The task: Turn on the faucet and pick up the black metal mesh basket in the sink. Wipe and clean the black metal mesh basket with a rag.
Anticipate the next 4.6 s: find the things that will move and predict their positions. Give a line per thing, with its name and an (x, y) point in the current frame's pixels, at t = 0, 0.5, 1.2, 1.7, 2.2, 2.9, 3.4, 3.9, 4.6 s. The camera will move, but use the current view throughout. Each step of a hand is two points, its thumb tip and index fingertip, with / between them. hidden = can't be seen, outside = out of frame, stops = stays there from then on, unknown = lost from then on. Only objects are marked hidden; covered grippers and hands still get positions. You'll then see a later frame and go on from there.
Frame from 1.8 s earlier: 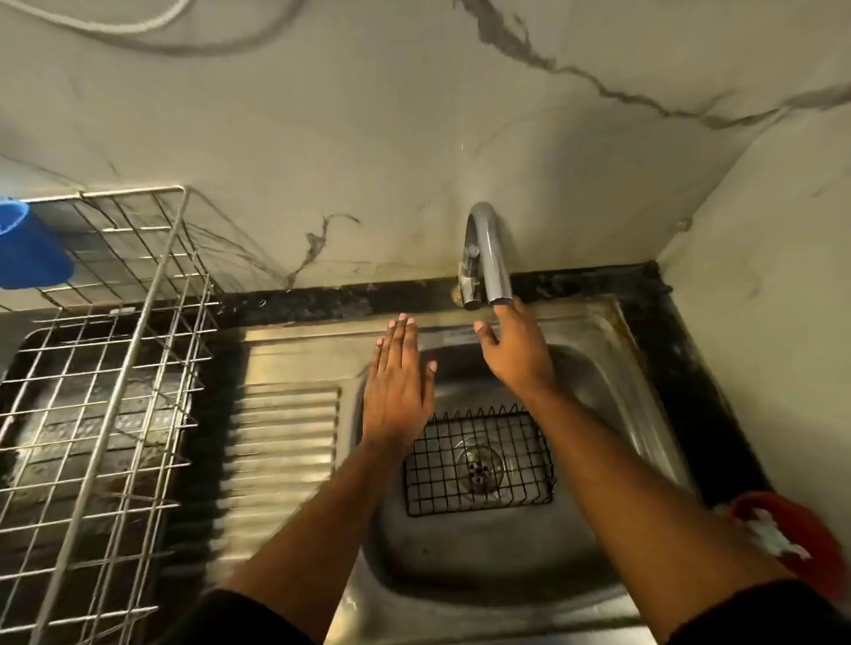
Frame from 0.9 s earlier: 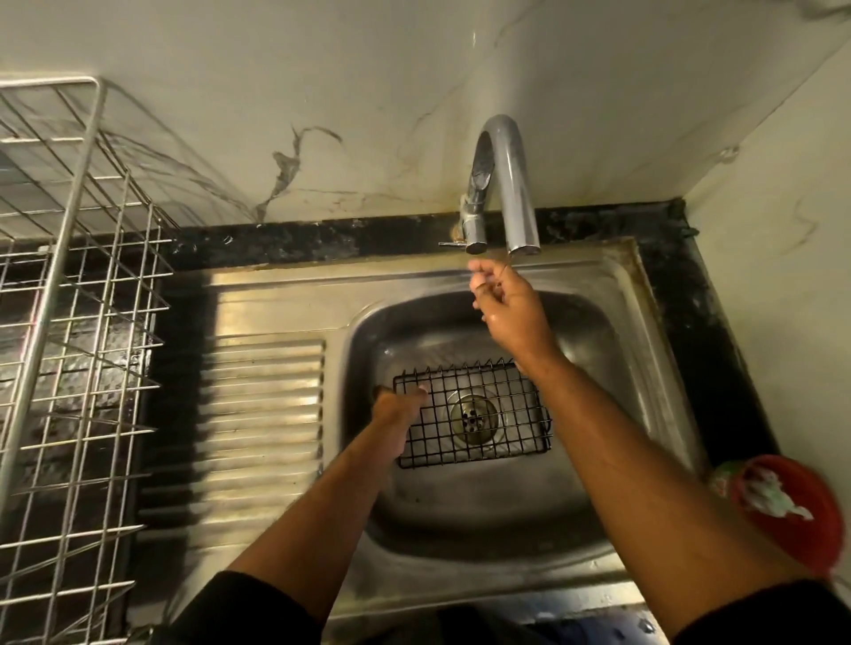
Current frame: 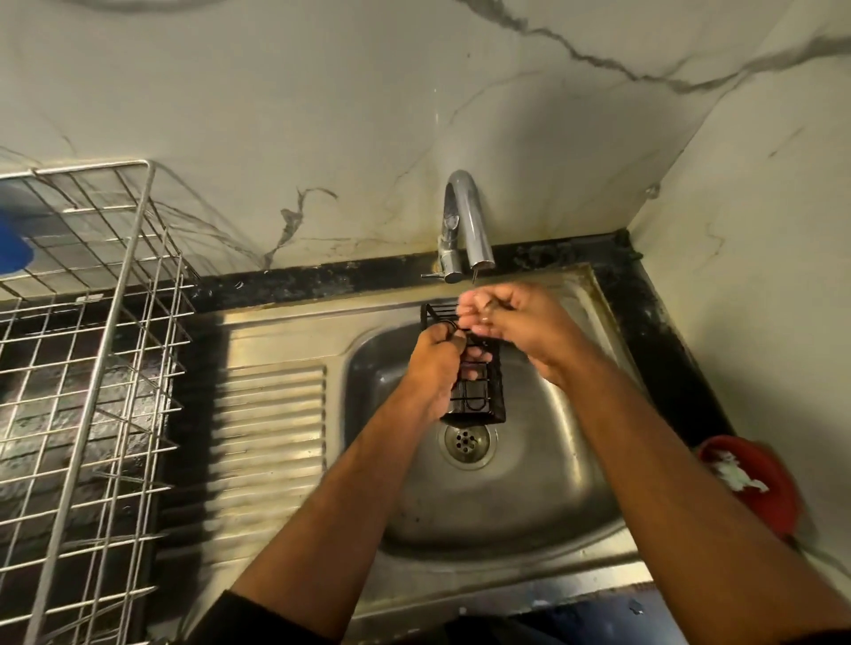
black wire mesh basket: (468, 366) (466, 380) (581, 448) (624, 478) (628, 525) (438, 521) (486, 501) (521, 511) (481, 467)
pale green rag: (734, 473) (734, 473) (729, 473) (711, 469) (692, 399) (444, 391) (529, 374) (574, 354) (548, 382)
left hand: (459, 337)/(472, 334) (461, 352)/(464, 338) (579, 409)/(589, 422) (594, 399)/(619, 422) (579, 413)/(601, 466) (390, 418)/(403, 496) (395, 427)/(383, 454) (392, 441)/(411, 487) (363, 422)/(369, 450)
right hand: (480, 300)/(468, 296) (546, 336)/(537, 364) (771, 487)/(764, 463) (736, 477)/(738, 485) (745, 441)/(748, 396) (491, 450)/(447, 421) (586, 414)/(539, 387) (633, 392)/(586, 369) (592, 412)/(570, 373)

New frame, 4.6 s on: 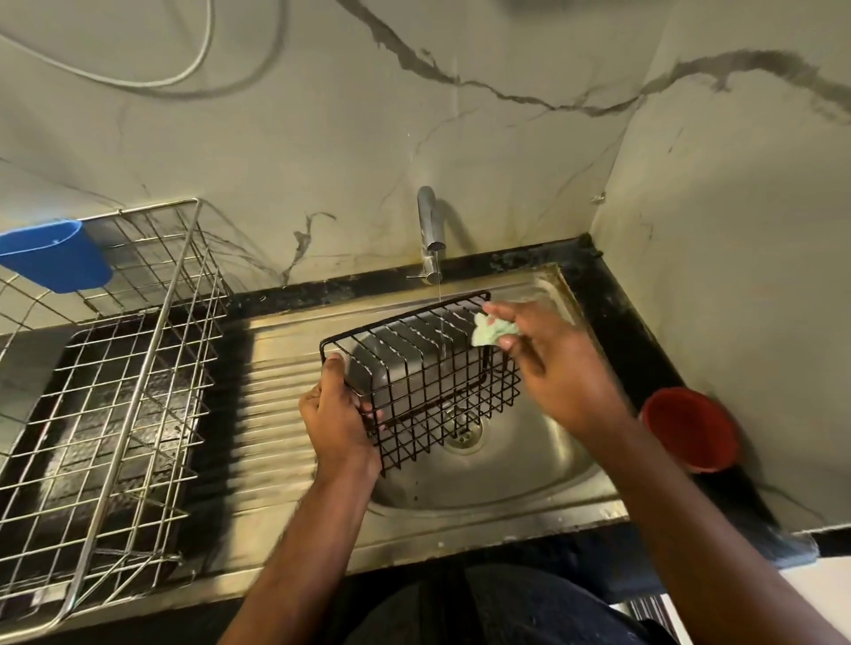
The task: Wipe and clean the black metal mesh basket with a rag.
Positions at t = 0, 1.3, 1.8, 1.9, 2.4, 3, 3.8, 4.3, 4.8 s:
black wire mesh basket: (425, 376) (453, 361) (429, 367) (427, 372) (430, 376) (426, 378) (425, 378) (422, 374) (406, 380)
pale green rag: (491, 330) (398, 360) (402, 379) (455, 324) (433, 356) (490, 338) (460, 365) (478, 357) (475, 349)
left hand: (341, 356)/(348, 380) (353, 362)/(378, 366) (331, 377)/(354, 381) (333, 380)/(352, 390) (330, 384)/(356, 388) (325, 390)/(357, 393) (323, 389)/(351, 394) (300, 377)/(350, 372) (299, 358)/(354, 357)
right hand: (511, 335)/(488, 303) (447, 392)/(401, 373) (451, 416)/(399, 398) (492, 361)/(449, 335) (479, 374)/(433, 362) (517, 348)/(482, 336) (489, 402)/(463, 376) (486, 391)/(474, 359) (459, 352)/(461, 345)

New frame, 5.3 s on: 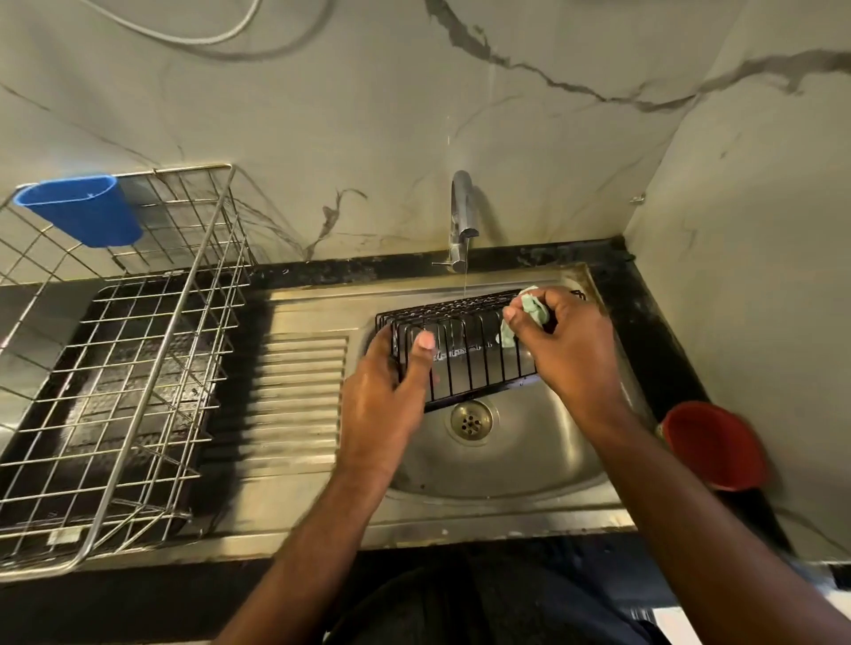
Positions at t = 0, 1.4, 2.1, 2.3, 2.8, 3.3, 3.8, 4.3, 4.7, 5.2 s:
black wire mesh basket: (465, 346) (455, 357) (479, 347) (470, 352) (474, 361) (450, 370) (443, 365) (466, 352) (465, 359) (481, 370)
pale green rag: (525, 314) (473, 314) (434, 342) (443, 350) (451, 346) (542, 320) (560, 297) (564, 299) (485, 342) (520, 343)
left hand: (427, 330)/(395, 316) (410, 318)/(418, 349) (378, 322)/(388, 353) (367, 325)/(382, 351) (374, 339)/(387, 362) (344, 356)/(349, 378) (308, 358)/(350, 369) (353, 339)/(359, 349) (444, 319)/(474, 325) (411, 331)/(453, 330)
right hand: (514, 304)/(518, 298) (489, 325)/(476, 265) (467, 358)/(431, 343) (485, 375)/(445, 360) (478, 396)/(434, 371) (581, 347)/(553, 318) (548, 311)/(557, 286) (534, 302)/(552, 288) (477, 360)/(473, 333) (529, 359)/(523, 321)

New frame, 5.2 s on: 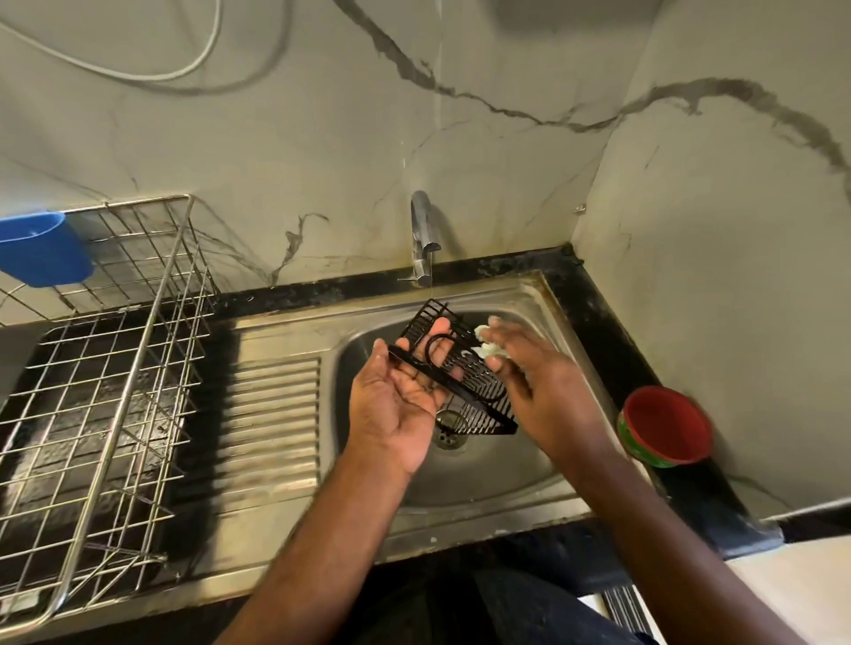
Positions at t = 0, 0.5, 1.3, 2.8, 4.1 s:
black wire mesh basket: (455, 372) (446, 389) (426, 374) (431, 365) (437, 378)
pale green rag: (488, 344) (455, 309) (477, 356) (495, 383) (441, 340)
left hand: (385, 343)/(425, 337) (381, 338)/(406, 334) (344, 349)/(375, 338) (359, 328)/(415, 342) (419, 350)/(439, 335)
right hand: (498, 359)/(489, 324) (462, 357)/(421, 319) (498, 363)/(470, 334) (466, 322)/(468, 332) (472, 355)/(453, 328)

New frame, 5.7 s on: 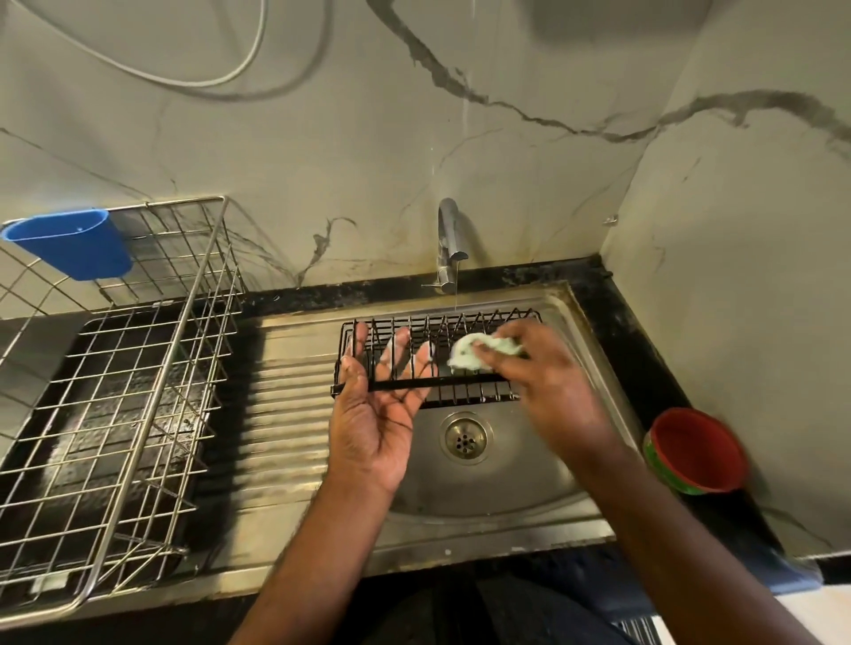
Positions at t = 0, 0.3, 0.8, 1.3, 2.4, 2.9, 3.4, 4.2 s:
black wire mesh basket: (439, 356) (443, 368) (441, 362) (441, 398) (456, 362) (449, 380) (436, 373) (446, 375)
pale green rag: (479, 351) (504, 330) (539, 332) (486, 352) (478, 345) (498, 351) (503, 375) (535, 395)
left hand: (354, 358)/(373, 330) (364, 359)/(383, 334) (343, 360)/(364, 334) (444, 357)/(467, 366) (417, 360)/(446, 328) (390, 377)/(424, 337) (372, 376)/(400, 340) (364, 367)/(399, 350)
right hand: (487, 356)/(475, 356) (523, 329)/(506, 327) (556, 351)/(545, 323) (486, 357)/(482, 341) (511, 378)/(479, 345) (532, 380)/(499, 345) (532, 388)/(510, 358) (533, 388)/(526, 378)

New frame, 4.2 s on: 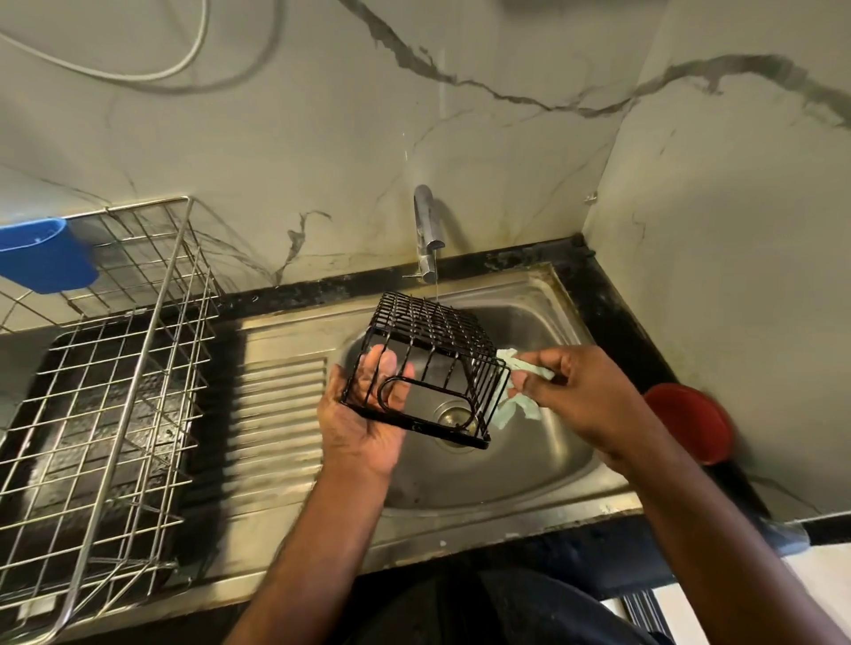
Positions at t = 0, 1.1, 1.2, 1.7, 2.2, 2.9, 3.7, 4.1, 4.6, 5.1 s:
black wire mesh basket: (428, 368) (497, 390) (493, 388) (481, 390) (473, 383) (474, 386) (477, 386) (480, 387) (470, 394) (464, 428)
pale green rag: (519, 383) (469, 378) (476, 376) (509, 331) (507, 349) (470, 347) (501, 322) (509, 310) (497, 330) (469, 363)
left hand: (343, 366)/(378, 346) (461, 390)/(475, 410) (457, 381)/(470, 409) (440, 374)/(453, 414) (430, 369)/(447, 405) (432, 369)/(450, 406) (437, 370)/(454, 409) (439, 372)/(453, 411) (421, 362)/(445, 388) (396, 356)/(421, 383)
right hand: (516, 376)/(509, 366) (496, 413)/(473, 394) (502, 410)/(475, 393) (544, 323)/(515, 300) (530, 367)/(513, 336) (483, 346)/(471, 332) (505, 344)/(505, 310) (533, 325)/(520, 300) (526, 330)/(515, 315) (489, 368)/(485, 357)

